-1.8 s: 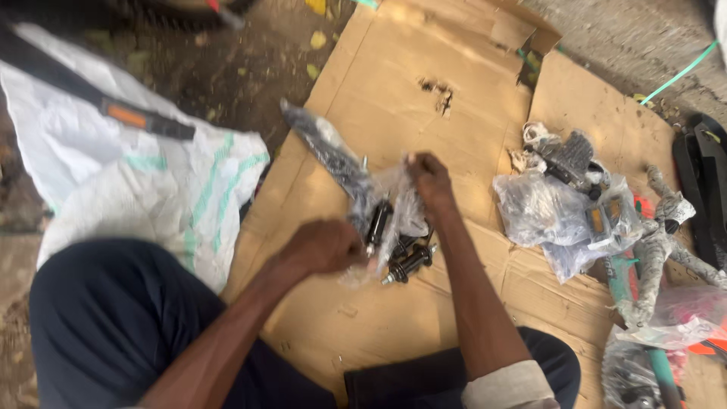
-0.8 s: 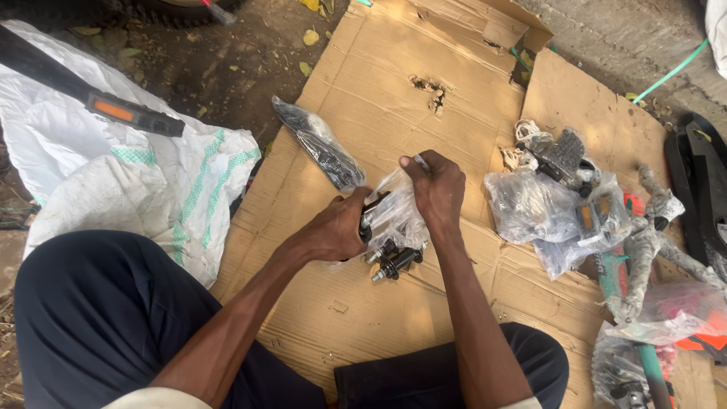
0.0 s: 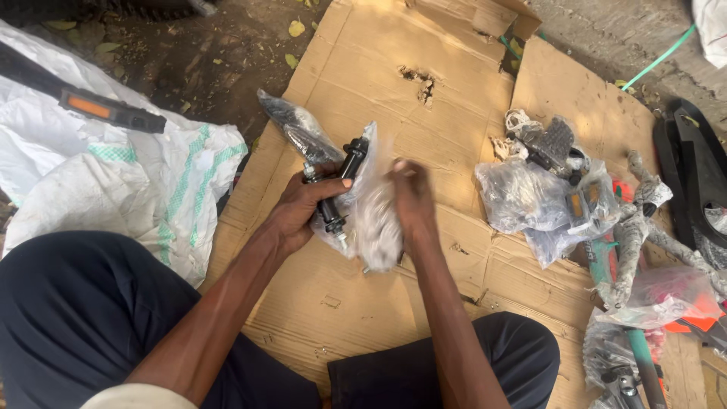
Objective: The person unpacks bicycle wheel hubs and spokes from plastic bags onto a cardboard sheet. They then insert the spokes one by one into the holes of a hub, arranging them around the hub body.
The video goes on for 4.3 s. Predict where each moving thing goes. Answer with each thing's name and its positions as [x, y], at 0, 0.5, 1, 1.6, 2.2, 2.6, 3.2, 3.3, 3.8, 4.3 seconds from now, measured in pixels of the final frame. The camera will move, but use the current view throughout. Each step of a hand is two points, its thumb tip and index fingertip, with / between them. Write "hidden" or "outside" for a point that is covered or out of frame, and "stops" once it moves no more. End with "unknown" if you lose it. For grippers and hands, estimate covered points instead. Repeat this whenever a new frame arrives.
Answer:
clear plastic hub bag: [375, 216] [371, 228] [373, 235] [371, 228] [568, 167] [561, 208] [568, 244] [572, 249] stops
black bicycle hub: [327, 209] [329, 217] [322, 216] [314, 202] hidden hidden hidden hidden [340, 232] [340, 232]
black bicycle hub: [352, 162] [339, 185] [326, 183] [319, 170] [329, 194] [322, 190] [336, 200] [339, 207] [364, 216] [364, 216]
left hand: [351, 183]/[355, 171] [338, 180]/[345, 184] [327, 169]/[331, 175] [321, 159]/[322, 168] [330, 210]/[314, 202] [336, 203]/[304, 185] [356, 202]/[326, 186] [346, 187]/[325, 194] [400, 219]/[424, 245] [440, 337]/[467, 363]
right hand: [389, 170]/[397, 167] [350, 206]/[355, 198] [351, 215]/[357, 200] [360, 211]/[366, 195] [604, 206]/[594, 193] [554, 243]/[557, 240] [576, 240]/[581, 243] [580, 248]/[586, 251] [361, 153]/[370, 151] [331, 141]/[338, 142]

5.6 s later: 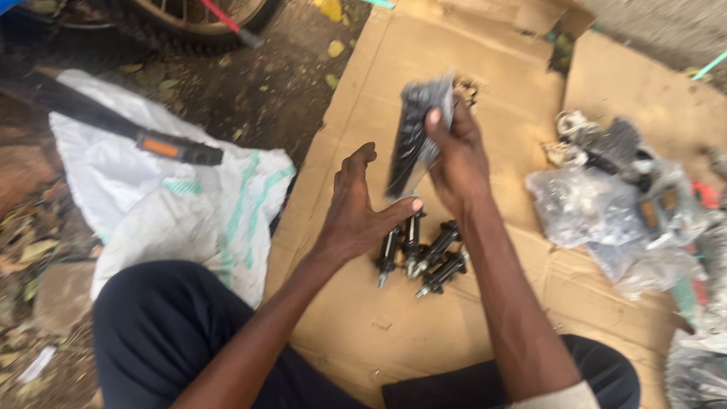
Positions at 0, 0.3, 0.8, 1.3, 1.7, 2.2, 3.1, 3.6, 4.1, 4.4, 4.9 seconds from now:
narrow clear plastic spoke bag: [418, 131] [388, 151] [400, 164] [415, 177] [411, 184] [404, 184] [379, 211] [573, 259] [618, 325] stops
large bundle of black spokes: [411, 139] [383, 167] [397, 175] [412, 183] [415, 182] [407, 170] [338, 169] [312, 160] [334, 179] [335, 177] [341, 182]
left hand: [419, 207]/[373, 151] [413, 194]/[390, 153] [411, 189]/[413, 157] [421, 204]/[425, 165] [414, 204]/[415, 167] [413, 207]/[408, 198] [317, 105]/[322, 137] [255, 82]/[272, 119] [265, 120]/[283, 150] [267, 121]/[286, 149] [281, 123]/[295, 150]
right hand: [427, 115]/[424, 100] [385, 154]/[392, 123] [419, 139]/[416, 142] [427, 163]/[416, 151] [421, 157]/[419, 150] [436, 126]/[410, 128] [373, 214]/[373, 196] [549, 236]/[555, 229] [408, 209]/[403, 197] [404, 206]/[406, 184] [477, 177]/[468, 182]

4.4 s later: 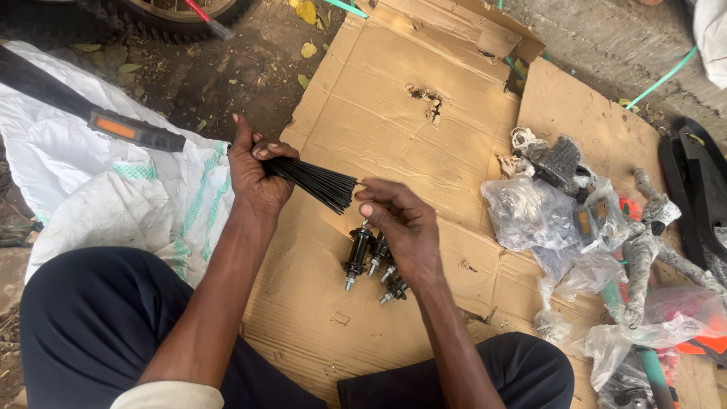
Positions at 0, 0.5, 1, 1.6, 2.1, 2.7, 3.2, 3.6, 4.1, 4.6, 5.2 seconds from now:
large bundle of black spokes: [298, 173] [303, 178] [336, 174] [339, 174] [437, 146] [432, 209] [407, 211] [408, 213] [413, 217] stops
black bicycle hub: [358, 253] [358, 253] [358, 253] [358, 253] [358, 253] [330, 284] [290, 284] [343, 299] [381, 311] stops
black bicycle hub: [379, 248] [379, 248] [379, 248] [379, 248] [379, 248] [384, 263] [349, 283] [388, 304] [402, 303] stops
black bicycle hub: [387, 245] [387, 245] [387, 245] [387, 245] [387, 245] [387, 245] [387, 245] [387, 245] [452, 299] [459, 303] [395, 119]
small bunch of black spokes: hidden hidden hidden hidden hidden hidden hidden hidden [499, 194] [497, 215] [464, 211]
left hand: [232, 114]/[250, 144] [246, 118]/[259, 145] [361, 147]/[355, 154] [362, 146]/[364, 146] [376, 197]/[366, 192] [371, 268]/[378, 232] [340, 274]/[340, 249] [373, 274]/[392, 244] [381, 278]/[396, 273] [382, 284]/[394, 280] [382, 133]/[388, 106]
right hand: [363, 205]/[366, 184] [431, 180]/[423, 184] [347, 193]/[351, 180] [321, 207]/[334, 173] [429, 140]/[418, 149] [417, 210]/[433, 211] [398, 211]/[408, 212] [425, 215]/[432, 217] [492, 195]/[498, 191] [483, 208]/[488, 198] [447, 203]/[451, 190]

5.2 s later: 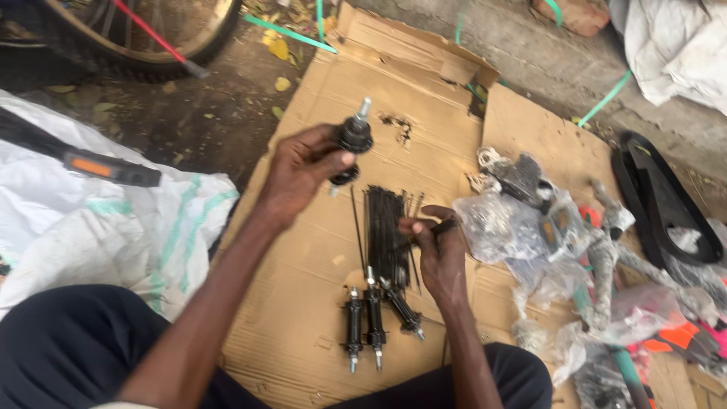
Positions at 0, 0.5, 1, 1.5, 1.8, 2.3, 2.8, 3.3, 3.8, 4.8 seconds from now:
black bicycle hub: [349, 150] [355, 155] [359, 161] [360, 167] [363, 178] [367, 189] [367, 173] [371, 167] [375, 169] [370, 157]
small bunch of black spokes: [434, 228] [493, 146] [488, 142] [524, 135] [521, 135] [503, 144] [522, 143] [499, 144] [465, 143] [477, 163]
left hand: [351, 160]/[355, 134] [358, 164]/[368, 152] [365, 171]/[371, 169] [359, 170]/[374, 155] [360, 177]/[381, 167] [363, 188]/[385, 185] [365, 181]/[375, 161] [369, 182]/[371, 156] [374, 184]/[379, 160] [372, 170]/[374, 142]
right hand: [418, 222]/[421, 210] [481, 127]/[500, 104] [488, 115]/[509, 101] [501, 129]/[511, 111] [508, 117]/[522, 109] [479, 134]/[487, 130] [493, 138]/[491, 116] [494, 121]/[521, 103] [452, 144]/[460, 126] [445, 155]/[457, 140]

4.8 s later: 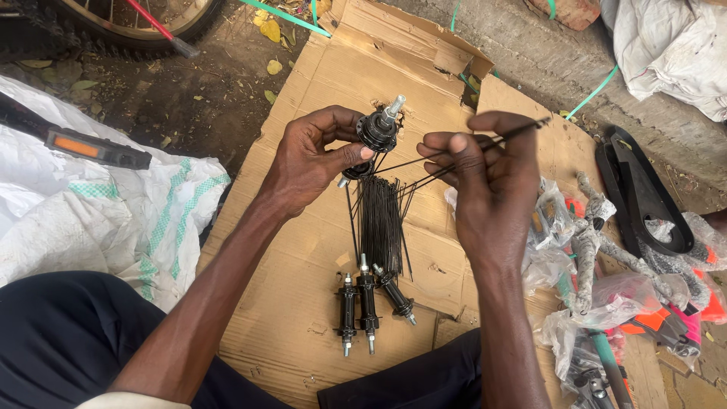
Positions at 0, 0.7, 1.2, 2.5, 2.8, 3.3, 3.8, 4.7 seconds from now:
small bunch of black spokes: [475, 150] [477, 141] [452, 142] hidden hidden hidden hidden hidden
single black spoke: hidden hidden hidden hidden [408, 205] [494, 153] [443, 142] hidden
left hand: [368, 156]/[370, 128] [362, 147]/[371, 122] [360, 145]/[373, 125] [360, 148]/[380, 129] [357, 144]/[377, 136] [358, 146]/[378, 141] [362, 148]/[382, 140] [352, 151]/[359, 143]
right hand: [444, 141]/[456, 126] [476, 123]/[497, 110] [444, 136]/[456, 116] [399, 220]/[411, 217] [403, 222]/[415, 214] [483, 155]/[497, 152] [395, 181]/[426, 145] [395, 218]/[409, 198]

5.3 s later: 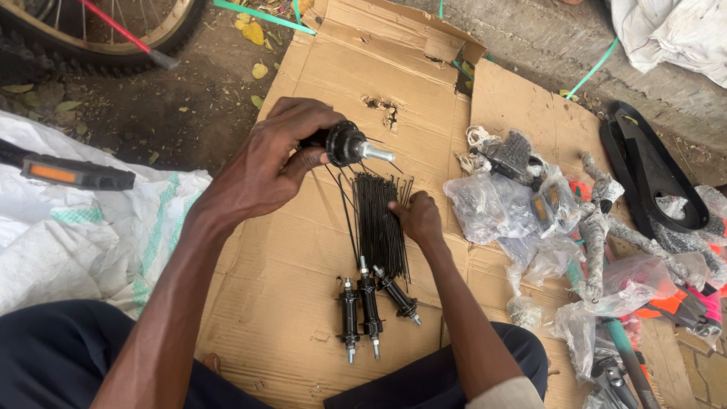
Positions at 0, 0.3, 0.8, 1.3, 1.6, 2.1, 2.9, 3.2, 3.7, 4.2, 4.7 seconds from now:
black bicycle hub: [332, 141] [326, 128] [335, 136] [338, 142] [346, 146] [357, 153] [354, 150] [358, 155] [357, 156] [355, 150] [351, 153]
small bunch of black spokes: [402, 210] [399, 207] [414, 220] [430, 226] [431, 212] [480, 143] [465, 161] [508, 117] [456, 161] [488, 120] [457, 136]
left hand: [329, 158]/[346, 130] [318, 149]/[336, 118] [328, 149]/[346, 121] [331, 157]/[350, 130] [338, 159]/[358, 135] [351, 164]/[370, 144] [351, 160]/[367, 143] [350, 167]/[369, 149] [352, 167]/[366, 149] [347, 165]/[359, 150] [352, 170]/[356, 149]
right hand: [393, 203]/[410, 201] [397, 198]/[400, 191] [420, 207]/[432, 186] [433, 212]/[433, 203] [424, 205]/[421, 200] [452, 143]/[466, 117] [441, 161]/[437, 150] [474, 111]/[488, 90] [431, 147]/[432, 139] [455, 123]/[476, 92] [436, 142]/[436, 125]

